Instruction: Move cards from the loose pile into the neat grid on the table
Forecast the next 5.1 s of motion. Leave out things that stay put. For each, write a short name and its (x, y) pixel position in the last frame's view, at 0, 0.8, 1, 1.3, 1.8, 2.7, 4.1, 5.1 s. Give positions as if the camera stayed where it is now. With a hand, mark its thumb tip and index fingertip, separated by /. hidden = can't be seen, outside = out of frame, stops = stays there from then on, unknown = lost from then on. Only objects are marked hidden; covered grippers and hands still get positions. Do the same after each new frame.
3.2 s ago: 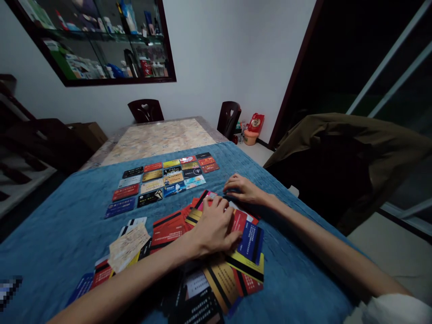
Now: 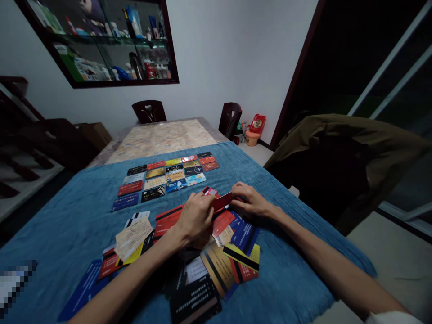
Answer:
left hand: (209, 206)/(217, 204) (213, 205)/(220, 198) (217, 202)/(222, 201) (219, 204)/(224, 204) (213, 205)/(216, 207) (208, 202)/(213, 202) (207, 203)/(214, 196) (209, 207)/(210, 196)
right hand: (230, 201)/(230, 203) (233, 192)/(229, 191) (230, 195)/(226, 194) (226, 199)/(222, 198) (228, 200)/(221, 199) (229, 201)/(224, 193) (229, 202)/(223, 190) (226, 205)/(220, 190)

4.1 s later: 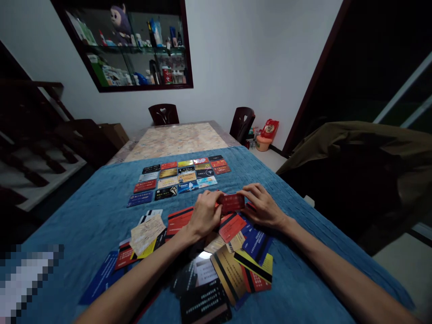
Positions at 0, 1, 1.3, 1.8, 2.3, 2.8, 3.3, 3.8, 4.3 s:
red card with white lettering: (232, 202) (227, 202) (216, 199) (184, 180) (169, 165) (165, 162) (166, 164) stops
left hand: (219, 205)/(226, 199) (220, 209)/(222, 199) (210, 206)/(211, 198) (179, 191)/(183, 183) (165, 175)/(167, 170) (159, 170)/(163, 166) (160, 171)/(164, 169) stops
right hand: (241, 206)/(235, 193) (238, 209)/(232, 193) (229, 208)/(222, 192) (197, 190)/(194, 178) (182, 174)/(180, 168) (177, 167)/(175, 164) stops

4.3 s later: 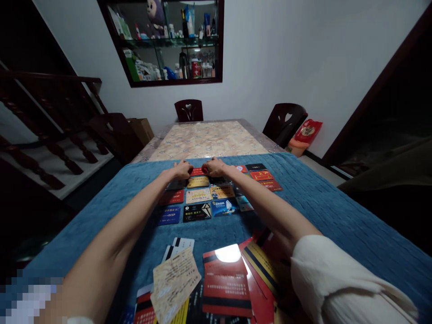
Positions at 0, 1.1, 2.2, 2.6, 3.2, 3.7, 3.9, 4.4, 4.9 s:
red card with gold emblem: (273, 242) (273, 242) (273, 236) (273, 237) (272, 240) (273, 236) (271, 231) (266, 226) (267, 222)
left hand: (186, 178)/(192, 175) (193, 175)/(200, 169) (277, 256)/(267, 249) (283, 263)/(266, 251) (278, 261)/(264, 257) (278, 253)/(270, 258) (267, 242)/(265, 250) (250, 234)/(261, 236) (253, 235)/(265, 235)
right hand: (206, 175)/(204, 172) (224, 171)/(221, 171) (287, 233)/(268, 227) (286, 238)/(270, 232) (289, 247)/(272, 240) (289, 241)/(276, 237) (289, 236)/(278, 230) (286, 236)/(278, 232) (294, 232)/(287, 229)

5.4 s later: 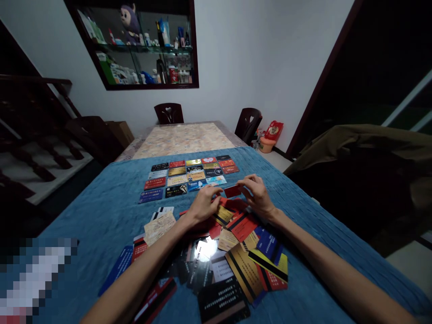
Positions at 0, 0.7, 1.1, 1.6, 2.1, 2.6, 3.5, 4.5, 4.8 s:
red card with gold emblem: (233, 191) (228, 195) (227, 193) (227, 191) (227, 191) (231, 186) (227, 161) stops
left hand: (219, 197)/(225, 194) (221, 197)/(226, 199) (217, 194)/(221, 191) (216, 194)/(220, 190) (215, 193)/(219, 185) (220, 196)/(224, 183) (220, 167)/(220, 164) stops
right hand: (240, 187)/(235, 186) (234, 194)/(229, 192) (234, 197)/(229, 187) (236, 194)/(230, 185) (235, 195)/(229, 183) (238, 194)/(232, 181) (233, 165)/(230, 163) stops

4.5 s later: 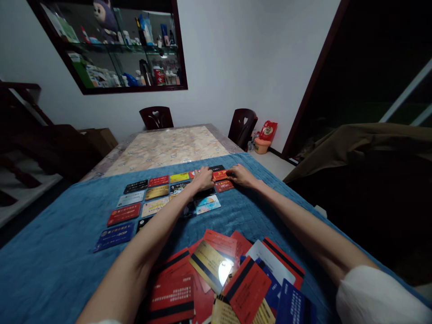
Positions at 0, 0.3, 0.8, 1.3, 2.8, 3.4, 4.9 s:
gold card with black stripe: (211, 265) (211, 265) (211, 265) (211, 265) (211, 265) (206, 263) (209, 242)
left hand: (213, 180)/(213, 178) (213, 180)/(213, 179) (214, 181)/(214, 180) (214, 182)/(215, 181) (198, 263)/(210, 251) (197, 278)/(206, 265) (190, 262)/(203, 254)
right hand: (228, 177)/(226, 177) (228, 177)/(226, 177) (229, 178)/(226, 178) (229, 177)/(226, 177) (213, 256)/(215, 245) (207, 285)/(212, 263) (227, 250)/(216, 245)

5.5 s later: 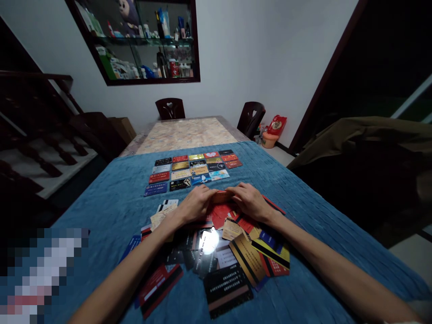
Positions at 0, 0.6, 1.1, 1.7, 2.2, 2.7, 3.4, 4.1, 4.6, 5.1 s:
gold card with black stripe: (222, 195) (220, 195) (220, 195) (221, 195) (218, 193) (200, 177) (180, 167) stops
left hand: (210, 200)/(220, 195) (207, 196)/(215, 194) (207, 196)/(212, 190) (209, 201)/(214, 190) (205, 201)/(212, 190) (191, 188)/(196, 178) (173, 173)/(175, 166) (174, 172)/(174, 168) stops
right hand: (233, 196)/(225, 191) (229, 200)/(225, 188) (230, 199)/(226, 189) (230, 200)/(225, 188) (228, 198)/(220, 186) (210, 185)/(204, 174) (189, 170)/(187, 164) (187, 169)/(187, 166) stops

